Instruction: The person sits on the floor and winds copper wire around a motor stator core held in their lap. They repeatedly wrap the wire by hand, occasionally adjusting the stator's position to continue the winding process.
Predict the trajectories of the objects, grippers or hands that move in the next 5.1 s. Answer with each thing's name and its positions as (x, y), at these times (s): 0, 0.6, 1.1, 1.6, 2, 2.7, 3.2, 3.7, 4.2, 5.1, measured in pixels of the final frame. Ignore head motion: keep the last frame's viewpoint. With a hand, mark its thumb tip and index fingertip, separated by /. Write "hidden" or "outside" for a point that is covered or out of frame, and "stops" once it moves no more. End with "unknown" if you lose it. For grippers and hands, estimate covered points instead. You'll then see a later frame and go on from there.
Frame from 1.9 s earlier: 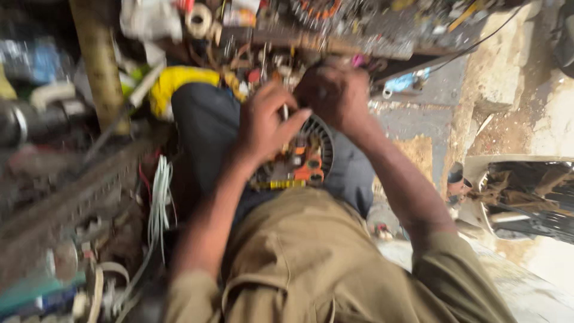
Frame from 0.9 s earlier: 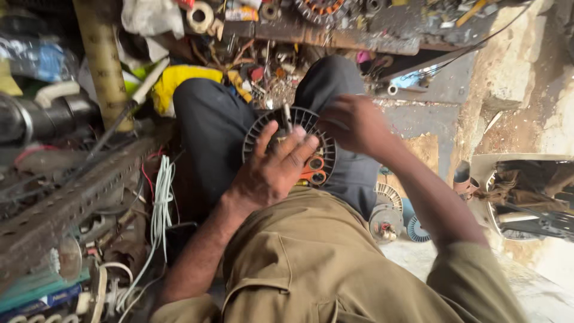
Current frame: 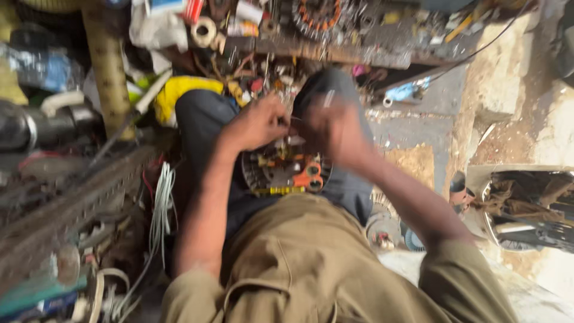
thin copper wire: (297, 118) (329, 89) (301, 177) (300, 115) (314, 99) (299, 117) (295, 126) (321, 130) (332, 167) (297, 108)
motor stator core with shaft: (287, 153) (292, 152) (290, 152) (291, 155) (299, 151) (297, 152) (301, 152) (292, 152) stops
left hand: (290, 135)/(287, 126) (296, 173)/(295, 166) (291, 147)/(292, 140) (301, 127)/(286, 120) (291, 166)/(292, 162) (286, 120)/(284, 117) (294, 154)/(295, 151) (302, 167)/(297, 167) (292, 145)/(286, 116) (308, 123)/(294, 117)
right hand: (301, 133)/(301, 129) (331, 130)/(345, 121) (309, 180)/(310, 179) (308, 124)/(306, 120) (312, 132)/(313, 126) (306, 119)/(307, 114) (306, 131)/(306, 124) (321, 142)/(322, 136) (322, 171)/(319, 166) (310, 112)/(305, 113)

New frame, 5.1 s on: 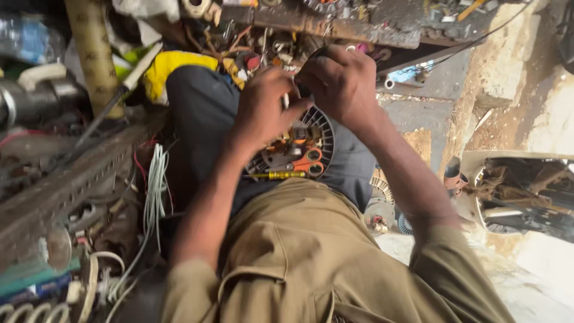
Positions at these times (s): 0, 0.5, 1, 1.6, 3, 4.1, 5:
thin copper wire: (298, 90) (298, 95) (312, 87) (308, 106) (298, 91) (325, 119) (301, 104)
left hand: (308, 106)/(294, 100) (291, 116)/(294, 115) (297, 147)/(292, 144) (292, 147)/(290, 145) (281, 118)/(280, 108) (297, 151)/(303, 137) (297, 119)/(289, 112)
right hand: (310, 94)/(306, 95) (308, 96)/(307, 92) (312, 115)/(313, 109) (310, 126)/(307, 118) (310, 91)/(308, 89) (321, 129)/(321, 124) (315, 125)/(311, 114)

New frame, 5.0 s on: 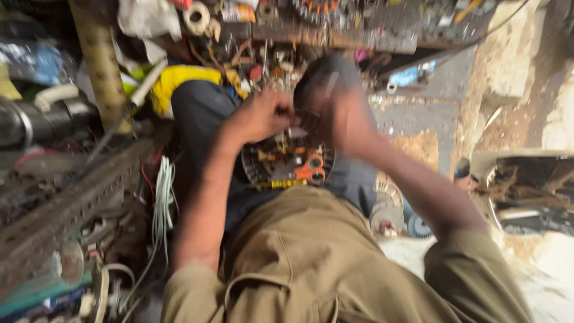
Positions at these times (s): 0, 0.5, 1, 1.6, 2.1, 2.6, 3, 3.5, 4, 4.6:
thin copper wire: (301, 113) (302, 100) (303, 104) (297, 103) (317, 99) (300, 156) (298, 100) (303, 110) (315, 89) (309, 89)
left hand: (298, 127)/(290, 121) (298, 114)/(286, 110) (298, 145)/(298, 141) (287, 117)/(287, 110) (291, 165)/(292, 157) (290, 140)/(292, 134) (289, 106)/(286, 107) (296, 148)/(298, 145) (292, 154)/(296, 139) (292, 150)/(295, 148)
right hand: (316, 132)/(312, 122) (306, 103)/(309, 99) (310, 102)/(310, 97) (308, 102)/(310, 96) (323, 144)/(321, 138) (334, 165)/(338, 165) (306, 102)/(307, 98) (309, 108)/(308, 102) (315, 128)/(316, 122) (310, 115)/(308, 108)

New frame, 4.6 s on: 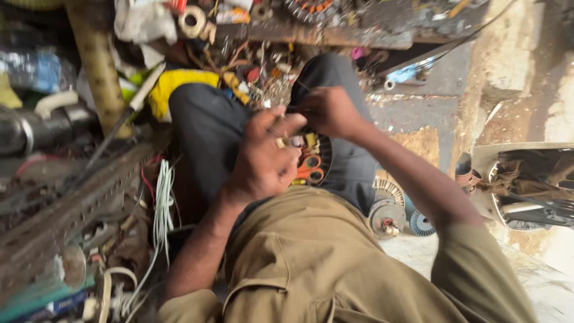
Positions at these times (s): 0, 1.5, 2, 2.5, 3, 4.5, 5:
thin copper wire: (305, 88) (312, 167) (303, 164) (294, 145) (296, 108) (304, 89) (311, 118)
left hand: (289, 149)/(292, 147) (285, 128)/(281, 127) (288, 123)/(288, 121) (289, 139)/(291, 132) (288, 125)/(289, 123) (292, 145)/(296, 143) (293, 156)/(300, 135)
right hand: (306, 113)/(305, 107) (315, 179)/(315, 170) (315, 167)/(319, 162) (318, 153)/(314, 140) (307, 130)/(306, 127) (303, 111)/(307, 106) (318, 125)/(318, 119)

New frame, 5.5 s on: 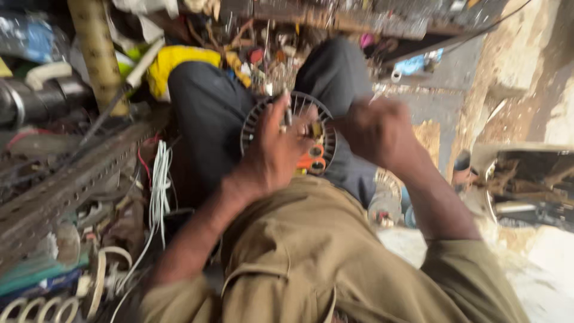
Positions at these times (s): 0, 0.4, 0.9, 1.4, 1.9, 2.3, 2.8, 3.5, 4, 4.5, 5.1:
thin copper wire: (332, 123) (295, 137) (303, 94) (302, 84) (297, 88) (328, 112) (332, 142) (313, 70) (337, 78) (326, 74) (335, 139)
left hand: (294, 140)/(297, 134) (292, 123)/(292, 119) (299, 104)/(291, 96) (293, 91)/(284, 87) (282, 103)/(285, 96) (296, 136)/(302, 124) (294, 125)/(290, 104) (303, 137)/(297, 130) (296, 148)/(299, 138) (298, 150)/(296, 144) (294, 136)/(285, 137)
right hand: (328, 135)/(333, 133) (318, 148)/(315, 144) (310, 107)/(314, 100) (305, 89)/(309, 83) (306, 88)/(308, 82) (330, 125)/(334, 121) (335, 146)/(332, 139) (316, 114)/(315, 107) (327, 153)/(317, 145) (325, 131)/(324, 131) (321, 138)/(329, 134)

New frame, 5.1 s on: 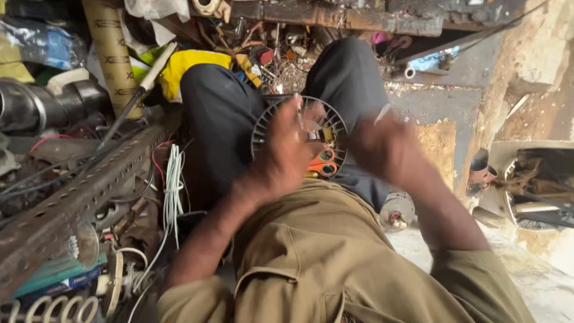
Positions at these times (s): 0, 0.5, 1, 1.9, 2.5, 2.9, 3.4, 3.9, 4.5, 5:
thin copper wire: (348, 142) (336, 100) (328, 75) (312, 93) (310, 94) (325, 73) (330, 109) (346, 129) (345, 133) (303, 132)
left hand: (306, 140)/(296, 142) (295, 95)/(291, 94) (311, 151)/(307, 144) (314, 106)/(301, 96) (313, 103)/(299, 94) (310, 136)/(313, 132) (305, 147)/(310, 134) (306, 142)/(306, 137) (307, 153)/(308, 143) (297, 96)/(297, 93)
right hand: (333, 141)/(341, 137) (365, 99)/(357, 95) (321, 106)/(329, 99) (319, 95)/(321, 91) (317, 110)/(320, 98) (326, 102)/(324, 92) (326, 128)/(327, 120) (337, 135)/(339, 131) (343, 150)/(343, 147) (314, 148)/(307, 141)

